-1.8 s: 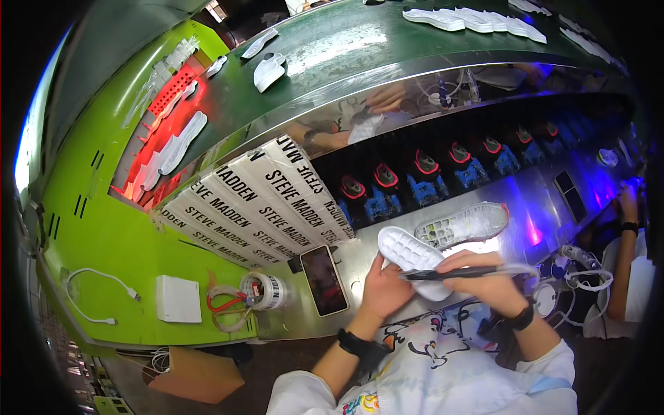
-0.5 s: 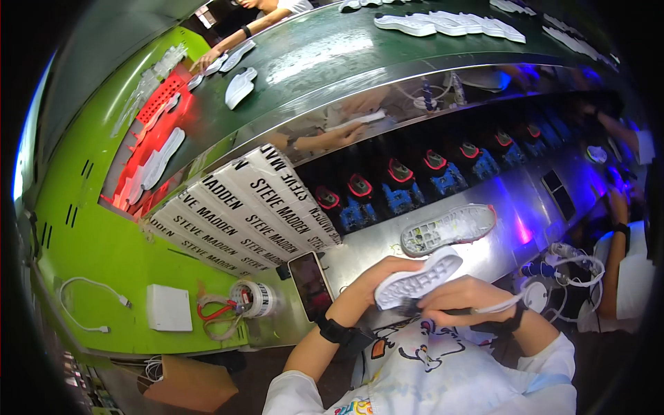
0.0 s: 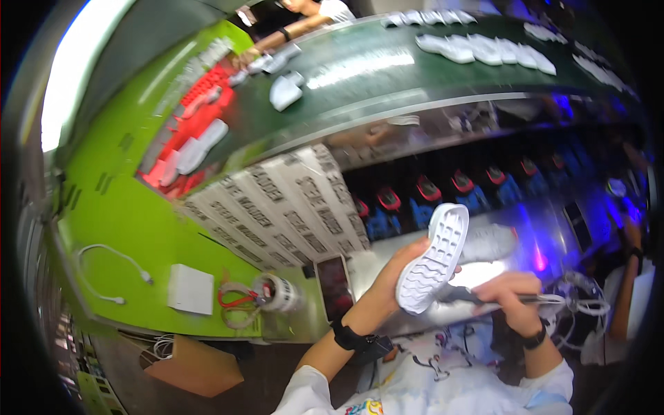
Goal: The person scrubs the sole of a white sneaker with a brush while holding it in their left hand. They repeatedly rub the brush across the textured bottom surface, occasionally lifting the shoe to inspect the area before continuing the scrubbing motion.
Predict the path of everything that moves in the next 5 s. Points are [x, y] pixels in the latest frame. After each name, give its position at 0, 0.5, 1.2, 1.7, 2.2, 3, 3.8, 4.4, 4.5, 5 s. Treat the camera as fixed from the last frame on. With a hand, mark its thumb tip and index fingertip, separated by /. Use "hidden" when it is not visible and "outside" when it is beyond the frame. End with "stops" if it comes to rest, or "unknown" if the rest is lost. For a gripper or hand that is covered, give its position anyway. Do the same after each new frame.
black brush with hose: [488, 297] [506, 264] [475, 302] [446, 308] [446, 325] [434, 322] [480, 314] [528, 257] [526, 254] [528, 263]
white shoe sole: [434, 259] [205, 140] stops
white shoe sole: [286, 90] [279, 87] [433, 282] [414, 274] [422, 308] [412, 274] [441, 288] [246, 113] stops
white shoe sole: [445, 48] [445, 48] [445, 48] [445, 48] [445, 48] [445, 48] [445, 48] [445, 48] [445, 48] [393, 34]
left hand: [421, 240]/[448, 243] [269, 87]/[255, 97] [415, 278]/[438, 270] [392, 274]/[419, 268] [435, 292]/[440, 300] [391, 268]/[417, 257] [446, 275]/[453, 278] [326, 114]/[352, 105] [377, 59]/[389, 66] [361, 58]/[363, 53]
right hand: [498, 289]/[485, 295] [523, 256]/[509, 259] [463, 310]/[460, 298] [434, 317]/[429, 308] [446, 329]/[435, 325] [431, 319]/[422, 314] [463, 320]/[457, 319] [533, 263]/[528, 254] [520, 262]/[526, 243] [523, 266]/[518, 253]

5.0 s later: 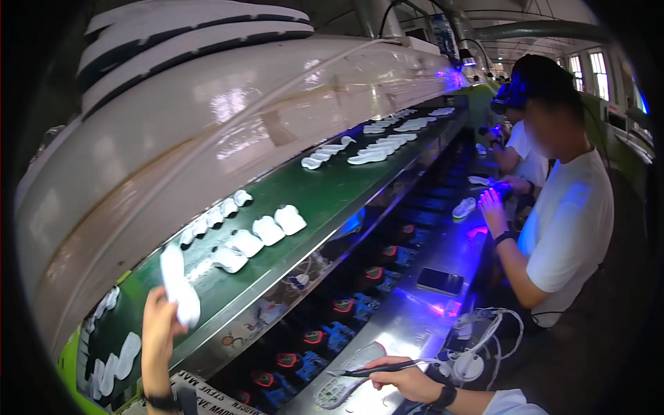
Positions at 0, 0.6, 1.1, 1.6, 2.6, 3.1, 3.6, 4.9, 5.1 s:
black brush with hose: [379, 368] outside outside [355, 414] outside outside [364, 387] outside outside
white shoe sole: [179, 285] outside outside outside outside outside [225, 380] [151, 348] [151, 348]
white shoe sole: [228, 259] [228, 259] [228, 259] [228, 259] [228, 259] [228, 259] [228, 259] outside outside
left hand: [174, 303]/[176, 295] outside outside/[320, 414] [296, 414]/[320, 412] outside/[313, 409] [324, 413]/[337, 414] [230, 366]/[257, 353] outside/[307, 411] outside/[320, 411]
right hand: [374, 375]/[366, 368] outside outside outside outside outside [377, 375]/[367, 388] outside outside

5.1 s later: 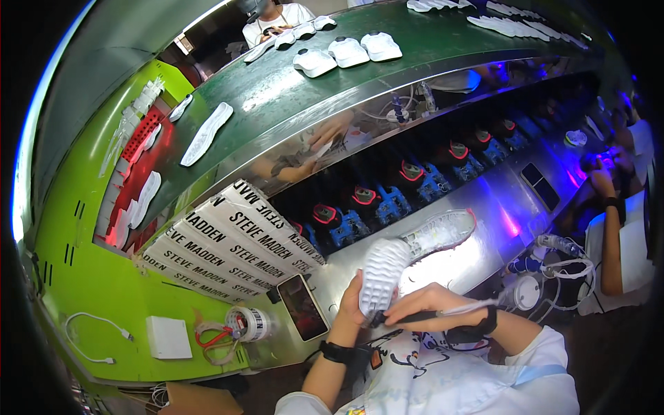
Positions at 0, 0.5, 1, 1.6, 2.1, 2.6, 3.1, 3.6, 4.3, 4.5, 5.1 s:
black brush with hose: [413, 316] [450, 286] [410, 283] [444, 300] [473, 262] [486, 233] [475, 255] [424, 290] [433, 327] [433, 289] [428, 300]
white shoe sole: [381, 278] [396, 282] [370, 265] [408, 269] [403, 271] [200, 138] stops
white shoe sole: [314, 62] [314, 62] [314, 62] [314, 62] [314, 62] [286, 69] [297, 218] [386, 286] [394, 312] [396, 274] [374, 271]
left hand: [357, 268]/[387, 267] [376, 247]/[406, 257] [351, 265]/[373, 246] [403, 252]/[417, 261] [406, 256]/[417, 252] [295, 65]/[298, 84] [268, 221]/[293, 200] [367, 285]/[391, 276] [404, 284]/[414, 295] [369, 269]/[396, 256] [358, 268]/[386, 252]
right hand: [407, 324]/[393, 320] [444, 303]/[432, 291] [402, 291]/[396, 282] [426, 308]/[417, 307] [470, 264]/[460, 269] [478, 244]/[476, 221] [481, 269]/[474, 251] [411, 297]/[406, 284] [426, 332]/[413, 330] [432, 300]/[423, 287] [407, 309]/[400, 309]

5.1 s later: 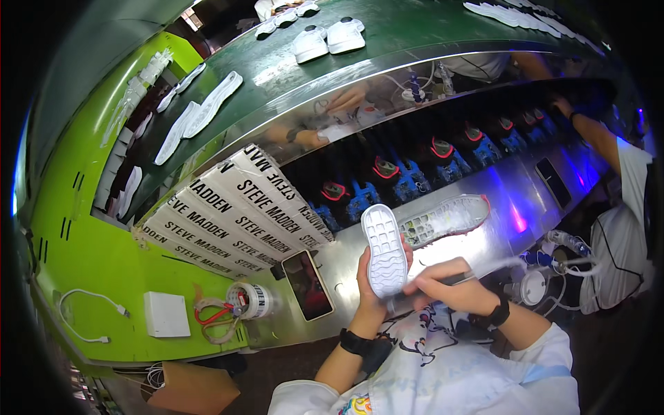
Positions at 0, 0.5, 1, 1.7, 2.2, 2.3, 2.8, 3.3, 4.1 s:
black brush with hose: [438, 283] [444, 287] [494, 260] [499, 220] [454, 285] [438, 273] [418, 299] [455, 301] [425, 284]
white shoe sole: [384, 251] [418, 252] [419, 245] [219, 102] stops
white shoe sole: [310, 44] [310, 44] [310, 44] [282, 48] [400, 271] [402, 271] [388, 255] [404, 291] [381, 243]
left hand: [366, 247]/[395, 232] [414, 234]/[430, 241] [415, 228]/[431, 220] [274, 57]/[268, 62] [375, 267]/[397, 253] [377, 265]/[402, 256] [364, 253]/[396, 250] [407, 252]/[418, 268] [363, 241]/[395, 232]
right hand: [417, 291]/[409, 291] [432, 292]/[424, 289] [486, 258]/[475, 261] [505, 224]/[500, 209] [440, 295]/[433, 282] [429, 286]/[425, 273] [413, 309]/[401, 299] [445, 308]/[432, 303] [415, 279]/[408, 287]

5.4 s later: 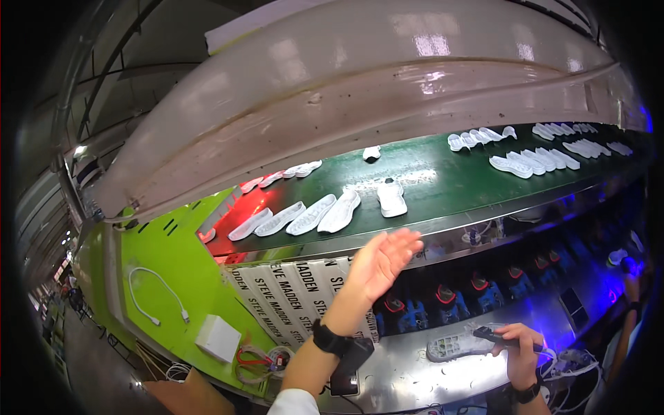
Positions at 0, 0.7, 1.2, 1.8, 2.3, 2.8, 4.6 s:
black brush with hose: [503, 339] [512, 345] [445, 371] [448, 391] [454, 353] [448, 376] [510, 329]
white shoe sole: [391, 198] [428, 320] [420, 365] [430, 380] [422, 356] [419, 348] [328, 211]
white shoe sole: [510, 166] [510, 166] [510, 166] [510, 166] [510, 166] [510, 166] [466, 180]
left hand: [385, 233]/[406, 230] [415, 328]/[424, 311] [401, 364]/[423, 363] [435, 369]/[442, 375] [410, 355]/[432, 344] [406, 343]/[435, 340] [453, 181]/[448, 174]
right hand: [526, 329]/[505, 339] [509, 356]/[509, 343] [438, 376]/[437, 367] [442, 398]/[431, 392] [446, 357]/[447, 347] [438, 375]/[430, 376] [515, 335]/[514, 326]

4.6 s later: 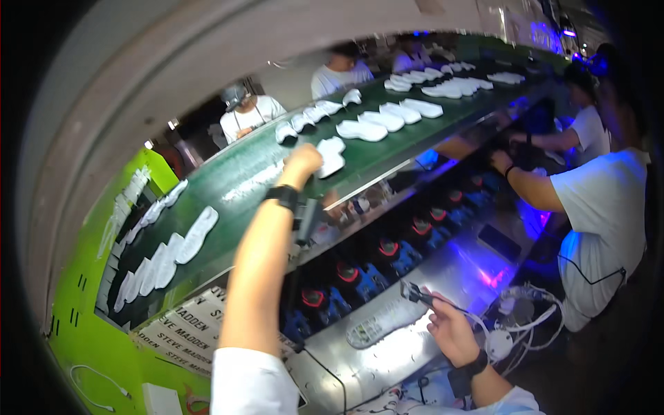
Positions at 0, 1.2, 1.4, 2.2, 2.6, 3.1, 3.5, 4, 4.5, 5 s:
black brush with hose: [431, 300] [373, 378] [384, 380] [372, 373] [381, 366] [405, 362] [438, 314] [454, 313] [427, 302] [397, 347]
white shoe sole: [329, 157] [347, 353] [364, 366] [334, 345] [346, 341] [360, 352] [200, 244] [176, 244] stops
white shoe sole: [361, 131] [361, 131] [361, 131] [361, 131] [361, 131] [361, 131] [361, 131] [341, 148] [305, 154] [361, 355]
left hand: [319, 160]/[313, 154] [335, 345]/[361, 342] [368, 350]/[379, 355] [325, 346]/[345, 330] [341, 338]/[365, 330] [373, 338]/[382, 335] [262, 237]/[282, 222] [339, 148]/[328, 159] [296, 161]/[290, 168] [337, 355]/[362, 349]
right hand: [438, 305]/[435, 295] [371, 385]/[360, 380] [383, 389]/[370, 386] [358, 375]/[352, 370] [367, 372]/[361, 372] [401, 363]/[395, 364] [455, 301]/[438, 311] [448, 319]/[445, 303] [436, 305]/[430, 295] [385, 353]/[378, 345]

